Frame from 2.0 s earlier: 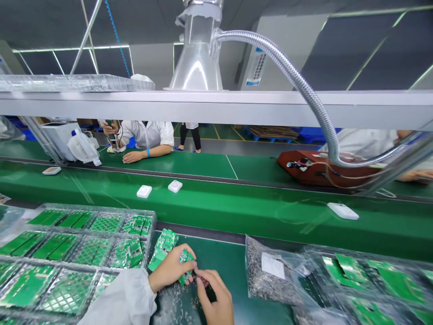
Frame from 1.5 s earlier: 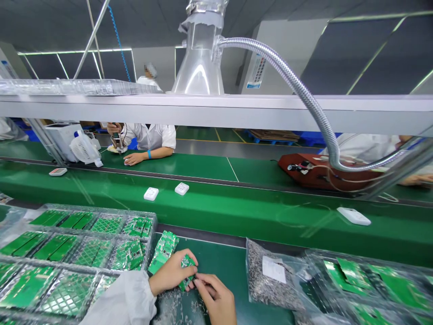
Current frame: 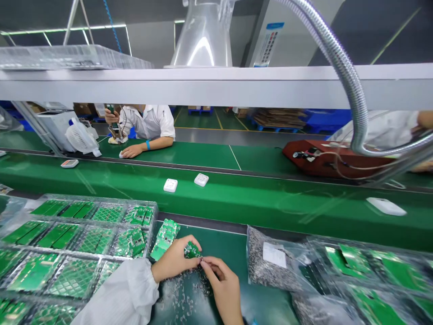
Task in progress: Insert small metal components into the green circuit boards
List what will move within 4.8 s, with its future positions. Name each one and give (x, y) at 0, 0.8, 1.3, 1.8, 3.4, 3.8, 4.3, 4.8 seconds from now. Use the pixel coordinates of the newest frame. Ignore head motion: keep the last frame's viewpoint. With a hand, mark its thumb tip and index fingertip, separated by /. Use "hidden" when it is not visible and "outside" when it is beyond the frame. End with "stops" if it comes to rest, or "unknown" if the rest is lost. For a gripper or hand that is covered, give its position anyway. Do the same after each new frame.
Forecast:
small green circuit board: (192, 251) (195, 254) (195, 250) (196, 255) (177, 228) (179, 228) (186, 230) (184, 229)
left hand: (198, 260)/(201, 251) (198, 259)/(205, 257) (199, 253)/(205, 251) (200, 260)/(207, 259) (185, 225)/(182, 223) (188, 229)/(185, 223) (196, 234)/(190, 225) (195, 232)/(190, 225)
right hand: (203, 262)/(201, 261) (205, 259)/(203, 260) (207, 258)/(204, 259) (206, 259)/(204, 260) (191, 224)/(187, 230) (191, 232)/(188, 234) (195, 242)/(195, 236) (197, 241)/(199, 240)

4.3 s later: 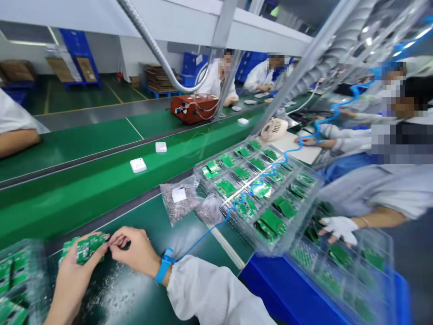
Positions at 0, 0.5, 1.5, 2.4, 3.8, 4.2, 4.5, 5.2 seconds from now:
small green circuit board: (92, 246) (93, 245) (113, 249) hidden (100, 246) (116, 247) (125, 249) (122, 243)
left hand: (106, 241)/(100, 235) (108, 238)/(104, 234) (117, 250)/(120, 233) unknown
right hand: (110, 249)/(106, 244) (111, 247)/(112, 244) (121, 239)/(130, 240) (113, 238)/(115, 231) (110, 243)/(111, 228) (121, 236)/(120, 228) (123, 238)/(126, 230) (122, 246)/(127, 240)

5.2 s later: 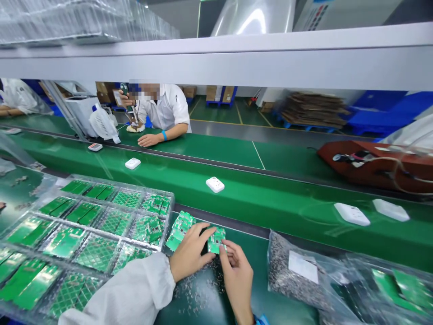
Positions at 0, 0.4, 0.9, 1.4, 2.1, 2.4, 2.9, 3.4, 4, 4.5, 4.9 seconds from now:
small green circuit board: hidden hidden hidden hidden hidden (191, 227) (200, 236) (205, 251) (203, 242) (202, 242) (207, 245)
left hand: (210, 251)/(218, 228) (196, 235)/(205, 227) (179, 237)/(192, 223) (179, 236)/(192, 224) (185, 233)/(191, 218) (186, 234)/(195, 215) (201, 240)/(209, 234) (216, 252)/(219, 239) (218, 254)/(216, 236) (215, 248)/(214, 236) (213, 251)/(211, 232)
right hand: (221, 245)/(221, 242) (232, 245)/(228, 237) (227, 255)/(220, 252) (225, 257)/(220, 259) (229, 260)/(224, 261) (232, 261)/(226, 262) (222, 258)/(220, 260) (218, 259)/(217, 262) (215, 253)/(215, 257) (215, 253)/(213, 260) (223, 250)/(218, 255)

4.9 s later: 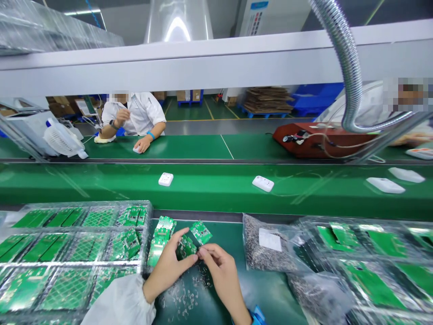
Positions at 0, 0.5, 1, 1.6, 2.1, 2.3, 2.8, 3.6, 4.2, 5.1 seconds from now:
small green circuit board: (186, 247) (190, 249) (190, 253) (189, 257) (189, 256) (190, 256) (191, 260) (190, 262) (189, 261) (177, 243)
left hand: (192, 252)/(189, 232) (191, 252)/(193, 247) (192, 256)/(193, 251) (193, 257)/(192, 256) (193, 258)/(191, 257) (194, 259)/(191, 258) (195, 259)/(190, 263) (194, 258)/(191, 262) (192, 257)/(191, 261) (187, 240)/(181, 242)
right hand: (200, 248)/(198, 253) (197, 248)/(196, 257) (197, 249)/(198, 260) (196, 250)/(197, 261) (196, 250)/(198, 263) (196, 251)/(199, 264) (196, 252)/(198, 263) (197, 251)/(197, 260) (197, 250)/(198, 260) (187, 267)/(180, 263)

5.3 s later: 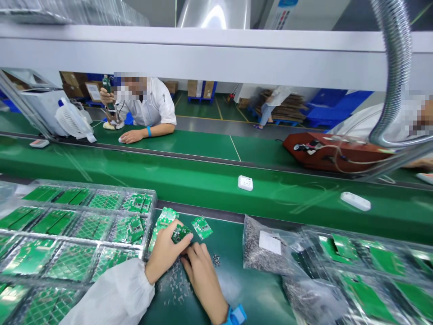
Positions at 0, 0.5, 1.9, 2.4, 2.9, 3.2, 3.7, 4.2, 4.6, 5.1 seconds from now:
small green circuit board: (181, 234) (183, 232) (196, 243) (194, 243) (192, 243) (194, 244) (194, 240) (201, 225) stops
left hand: (191, 233)/(185, 235) (188, 233)/(187, 227) (197, 249)/(204, 234) (196, 249)/(203, 235) (192, 252)/(202, 237) (196, 257)/(203, 240) (193, 251)/(199, 231) (150, 246)/(174, 223) (168, 238)/(179, 216) (175, 229)/(180, 214)
right hand: (186, 258)/(181, 254) (194, 245)/(193, 249) (205, 239)/(208, 244) (202, 238)/(206, 243) (201, 241)/(204, 242) (202, 241)/(205, 244) (201, 240)/(201, 234) (207, 215)/(206, 211) (196, 249)/(192, 247) (207, 237)/(201, 239)

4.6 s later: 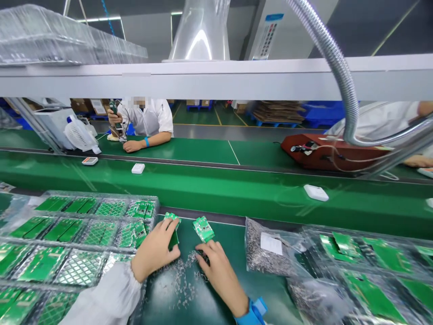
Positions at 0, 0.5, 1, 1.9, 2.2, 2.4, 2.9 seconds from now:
small green circuit board: (172, 238) (173, 233) (175, 237) (182, 244) (185, 253) (185, 261) (183, 260)
left hand: (171, 242)/(180, 220) (177, 233)/(182, 219) (179, 226)/(177, 239) (186, 242)/(181, 236) (193, 248)/(191, 236) (195, 251)/(194, 247) (195, 252)/(193, 250)
right hand: (199, 253)/(194, 251) (208, 240)/(204, 242) (220, 258)/(217, 255) (224, 255)/(222, 256) (212, 245)/(209, 244) (202, 251)/(200, 251) (198, 258)/(194, 261)

